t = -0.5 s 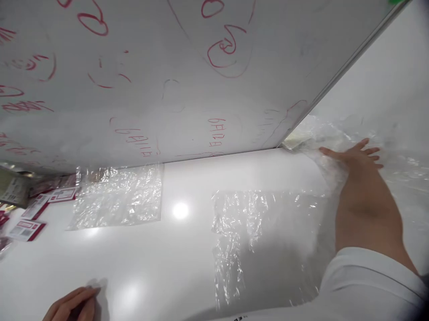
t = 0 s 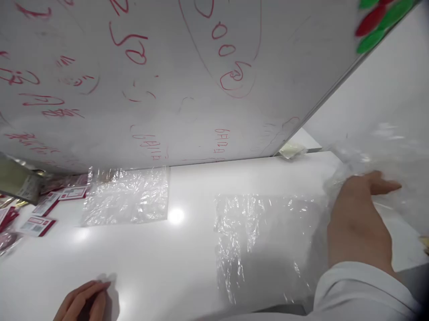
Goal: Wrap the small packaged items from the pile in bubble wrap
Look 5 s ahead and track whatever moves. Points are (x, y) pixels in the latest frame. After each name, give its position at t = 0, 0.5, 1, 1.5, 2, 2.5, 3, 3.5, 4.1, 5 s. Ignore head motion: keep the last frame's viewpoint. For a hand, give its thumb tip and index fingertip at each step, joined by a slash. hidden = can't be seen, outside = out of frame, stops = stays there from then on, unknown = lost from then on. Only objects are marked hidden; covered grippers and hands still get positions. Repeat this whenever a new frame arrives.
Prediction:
bunch of clear plastic wrap: (337, 185) (284, 231) hidden hidden hidden hidden hidden hidden hidden hidden
clear wrap sheet with black marks: hidden hidden (173, 262) (213, 244) (293, 215) outside outside outside outside (120, 303)

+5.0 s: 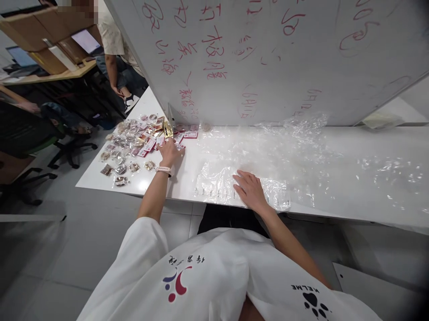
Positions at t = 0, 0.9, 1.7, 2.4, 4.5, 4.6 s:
clear wrap sheet with black marks: (238, 183) (240, 184) (240, 184) (242, 186) (259, 195) (259, 192)
small packet with red and white label: (179, 147) (184, 150) (236, 184) (233, 184) (249, 197) (248, 195)
left hand: (184, 148)/(176, 142) (183, 157)/(190, 145) (241, 189)/(235, 176) (199, 190)/(189, 177) (240, 185)/(239, 185) (238, 183)/(238, 184)
right hand: (236, 185)/(232, 177) (237, 184)/(233, 177) (248, 176)/(244, 170) (270, 205)/(266, 206) (265, 191)/(262, 186) (280, 185)/(276, 179)

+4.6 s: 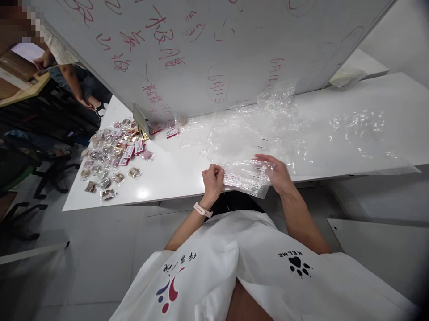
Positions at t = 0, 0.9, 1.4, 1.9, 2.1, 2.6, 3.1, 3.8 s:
clear wrap sheet with black marks: (243, 174) (232, 175) (235, 175) (237, 169) (238, 169) (236, 167) (236, 167) (237, 159)
small packet with red and white label: (234, 179) (230, 183) (233, 183) (237, 175) (238, 175) (236, 171) (236, 170) (238, 159)
left hand: (223, 170)/(223, 171) (233, 190)/(231, 177) (235, 191)/(230, 181) (235, 171)/(228, 167) (235, 178)/(235, 171) (232, 171)/(227, 171) (232, 175)/(232, 166) (230, 159)/(229, 156)
right hand: (260, 163)/(257, 157) (235, 187)/(230, 179) (244, 189)/(239, 182) (246, 172)/(247, 167) (246, 179)/(243, 172) (245, 172)/(246, 171) (244, 173)/(242, 166) (246, 155)/(247, 157)

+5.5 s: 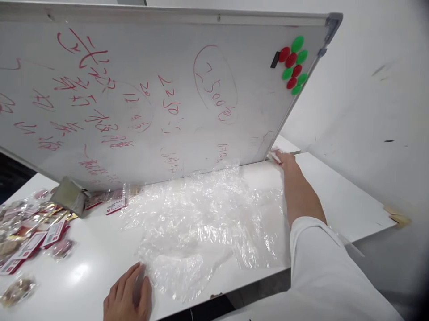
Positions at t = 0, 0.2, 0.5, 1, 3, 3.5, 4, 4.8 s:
small packet with red and white label: (276, 157) (275, 161) (275, 164) (275, 168) stops
green and silver foil pouch: (69, 195) (69, 195) (69, 195) (69, 195) (62, 200) (104, 260) stops
small clear packet of brown snack: (18, 291) (18, 291) (18, 291) (18, 291) (18, 291) (18, 291) (18, 291) (22, 276)
left hand: (144, 279)/(141, 265) (145, 278)/(143, 265) (146, 279)/(145, 268) (152, 249)/(146, 231) (73, 204)/(76, 207) (57, 268)/(40, 265) (45, 266)/(46, 250) (50, 260)/(48, 255)
right hand: (276, 145)/(280, 145) (275, 150)/(281, 149) (261, 175)/(257, 170) (209, 265)/(206, 247) (218, 256)/(217, 250) stops

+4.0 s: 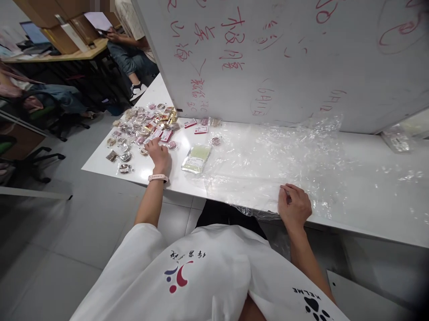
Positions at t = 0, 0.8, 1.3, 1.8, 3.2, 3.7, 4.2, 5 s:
clear wrap sheet: (243, 183) (243, 183) (243, 183) (251, 192) (250, 186) (245, 176) (238, 181) (254, 181)
small clear packet of brown snack: (145, 151) (158, 146) (199, 164) (251, 186) (253, 190) (248, 179) (241, 184) (249, 183)
left hand: (164, 148)/(163, 139) (170, 144)/(169, 140) (266, 195)/(267, 178) (239, 197)/(238, 199) (245, 190)/(246, 183) (239, 172)/(238, 168) (225, 180)/(226, 178) (257, 186)/(259, 174)
right hand: (283, 190)/(281, 187) (284, 191)/(281, 187) (293, 197)/(287, 193) (288, 207)/(280, 212) (256, 188)/(256, 181) (259, 177)/(260, 180) (250, 191)/(246, 181) (285, 206)/(283, 201)

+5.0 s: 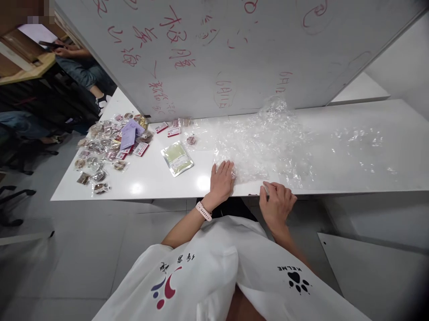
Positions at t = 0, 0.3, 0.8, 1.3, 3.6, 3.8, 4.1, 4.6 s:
clear wrap sheet: (231, 171) (227, 173) (225, 176) (228, 166) (340, 100) stops
small clear packet of brown snack: (225, 174) (227, 173) (225, 176) (228, 166) (340, 100) stops
clear wrap sheet: hidden hidden hidden hidden (241, 152) (241, 152) (245, 152) (230, 159)
left hand: (234, 176)/(235, 163) (236, 183)/(234, 171) (224, 180)/(222, 169) (231, 173)/(226, 161) unknown
right hand: (261, 187)/(260, 183) (232, 179)/(228, 166) (228, 180)/(225, 172) (234, 165)/(233, 160) (281, 129)/(276, 123) (253, 149)/(253, 136) (271, 127)/(268, 126) (252, 157)/(242, 151)

